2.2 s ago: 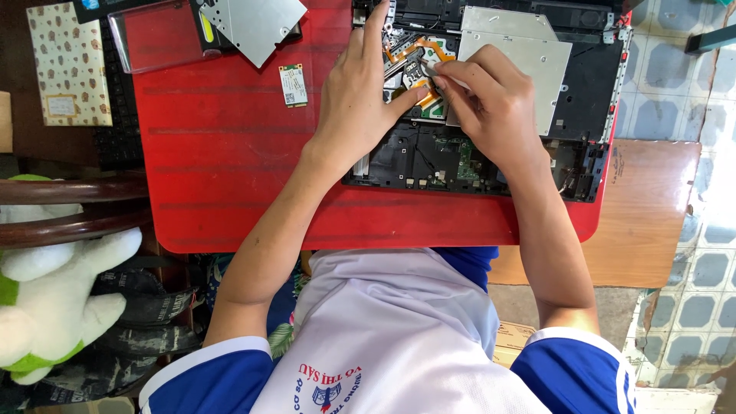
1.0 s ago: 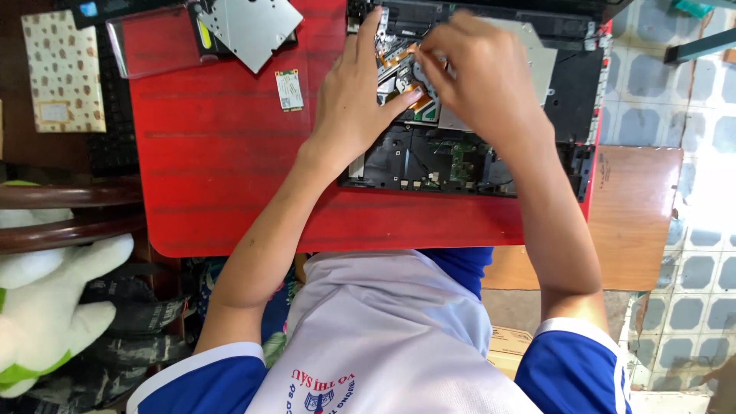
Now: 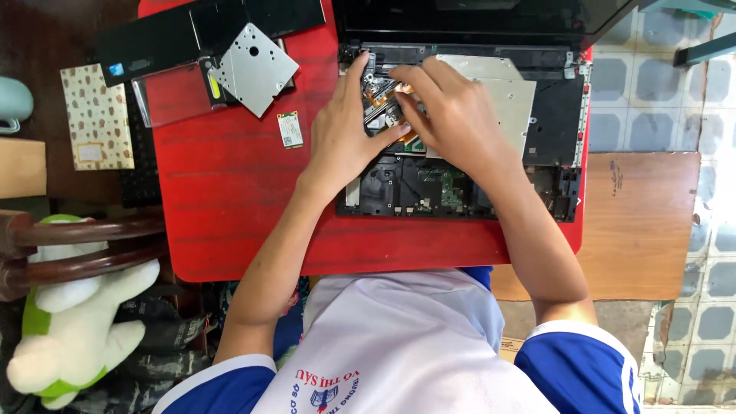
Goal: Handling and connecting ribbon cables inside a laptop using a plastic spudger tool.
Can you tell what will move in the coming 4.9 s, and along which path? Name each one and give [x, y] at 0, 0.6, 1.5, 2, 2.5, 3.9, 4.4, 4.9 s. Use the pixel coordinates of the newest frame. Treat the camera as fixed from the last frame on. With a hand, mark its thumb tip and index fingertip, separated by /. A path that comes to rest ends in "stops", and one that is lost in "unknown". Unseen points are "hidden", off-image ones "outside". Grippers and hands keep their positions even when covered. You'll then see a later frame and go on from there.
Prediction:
white plastic spudger: [416, 98] [421, 98] [430, 91] [430, 91] [426, 94] stops

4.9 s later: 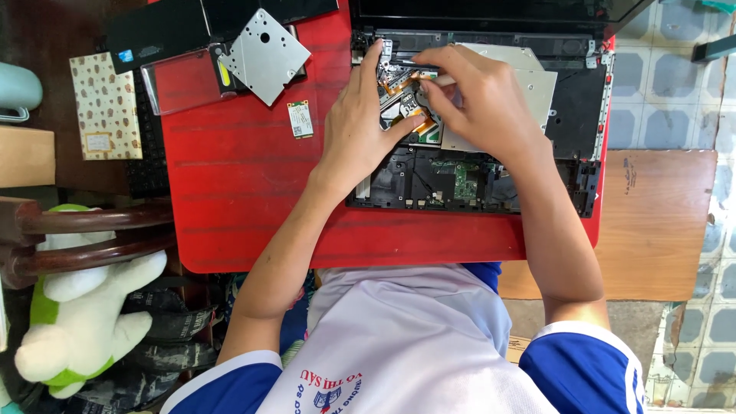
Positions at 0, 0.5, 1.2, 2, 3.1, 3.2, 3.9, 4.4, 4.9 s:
left hand: [424, 114]/[377, 43] [423, 116]/[377, 45] [422, 116]/[379, 43] [421, 110]/[378, 50] [429, 111]/[388, 42] [426, 112]/[389, 39] [414, 105]/[383, 42] [413, 105]/[382, 40] [412, 94]/[382, 39]
right hand: [426, 80]/[420, 62] [424, 81]/[416, 62] [424, 82]/[419, 38] [426, 73]/[438, 71] [427, 75]/[431, 74] [431, 74]/[422, 66] [425, 79]/[411, 62] [413, 78]/[416, 64] [429, 81]/[411, 51]

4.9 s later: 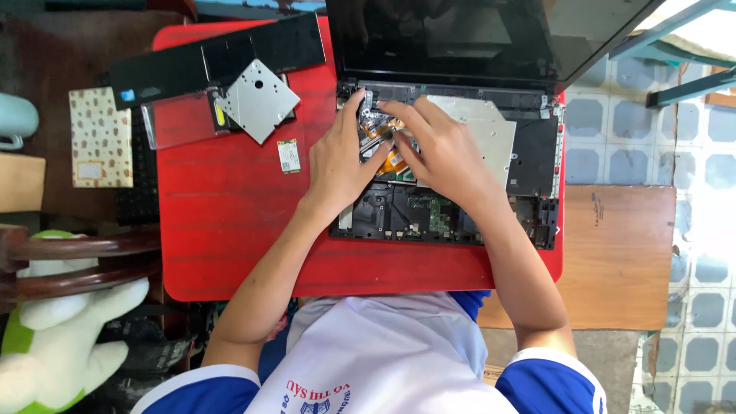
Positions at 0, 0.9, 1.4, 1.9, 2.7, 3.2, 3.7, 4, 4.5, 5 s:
white plastic spudger: hidden [414, 132] [409, 136] [408, 136] [395, 144] [393, 145] [395, 143] stops
right hand: [401, 130]/[385, 106] [397, 129]/[390, 112] [391, 129]/[389, 120] [391, 133]/[383, 116] [382, 145]/[373, 128] [380, 145]/[372, 127] [380, 143]/[377, 126] stops

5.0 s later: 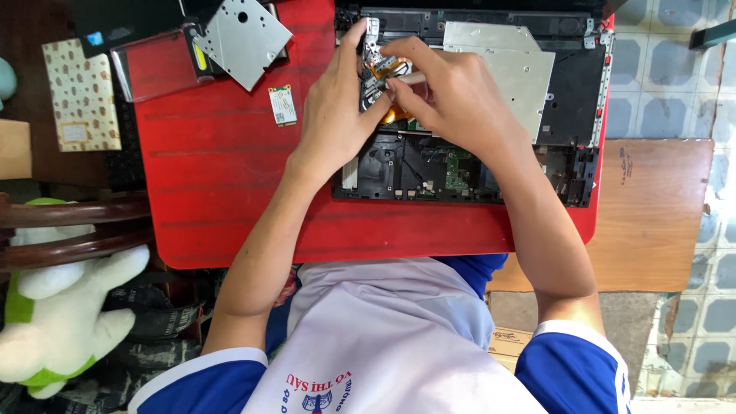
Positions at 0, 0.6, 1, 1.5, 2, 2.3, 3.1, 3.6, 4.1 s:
white plastic spudger: [411, 78] [405, 86] [405, 84] [412, 78] [422, 74] [435, 63] [423, 73] [425, 71] [433, 64]
right hand: [392, 81]/[386, 54] [389, 83]/[380, 65] [391, 83]/[378, 64] [396, 77]/[381, 59] [408, 74]/[390, 53] [413, 61]/[403, 39] [405, 72]/[393, 51] [407, 69]/[395, 47] [412, 65]/[402, 38]

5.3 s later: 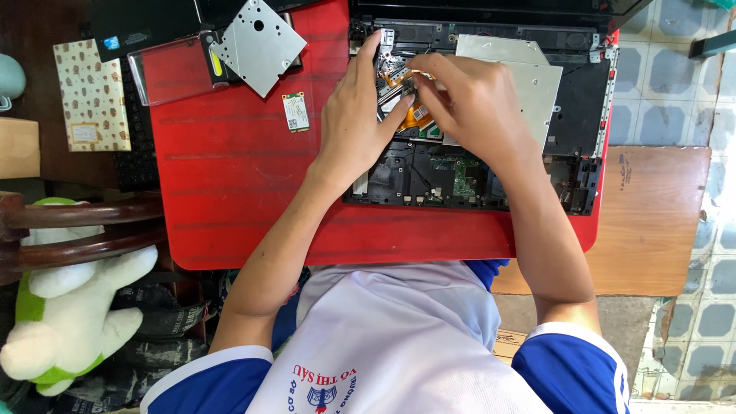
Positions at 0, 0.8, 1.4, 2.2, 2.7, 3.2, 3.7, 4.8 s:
white plastic spudger: [438, 85] [439, 85] [442, 83] [427, 85] [419, 86] [422, 82] [417, 90] hidden
left hand: [409, 95]/[377, 34] [407, 96]/[377, 35] [407, 96]/[377, 35] [403, 97]/[377, 32] [375, 89]/[374, 32] [372, 88]/[372, 34] [372, 85]/[375, 33] [382, 88]/[377, 35]
right hand: [422, 75]/[412, 70] [419, 73]/[413, 63] [420, 77]/[415, 64] [402, 80]/[405, 76] [412, 81]/[401, 65] [411, 80]/[405, 62] [409, 88]/[398, 72] [413, 74]/[405, 66]

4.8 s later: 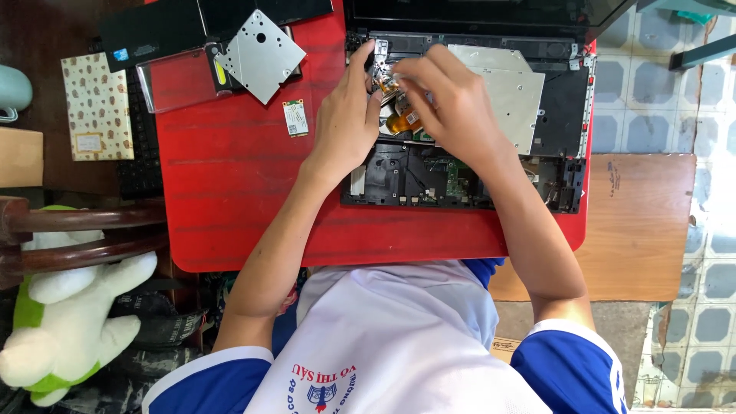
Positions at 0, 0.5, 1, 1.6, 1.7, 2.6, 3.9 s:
left hand: [377, 94]/[371, 44] [389, 94]/[374, 45] [390, 90]/[373, 44] stops
right hand: [405, 78]/[397, 70] [411, 74]/[405, 60] [410, 75]/[405, 60] [415, 75]/[409, 58] [423, 71]/[413, 57] [414, 74]/[412, 62] [409, 76]/[406, 72]

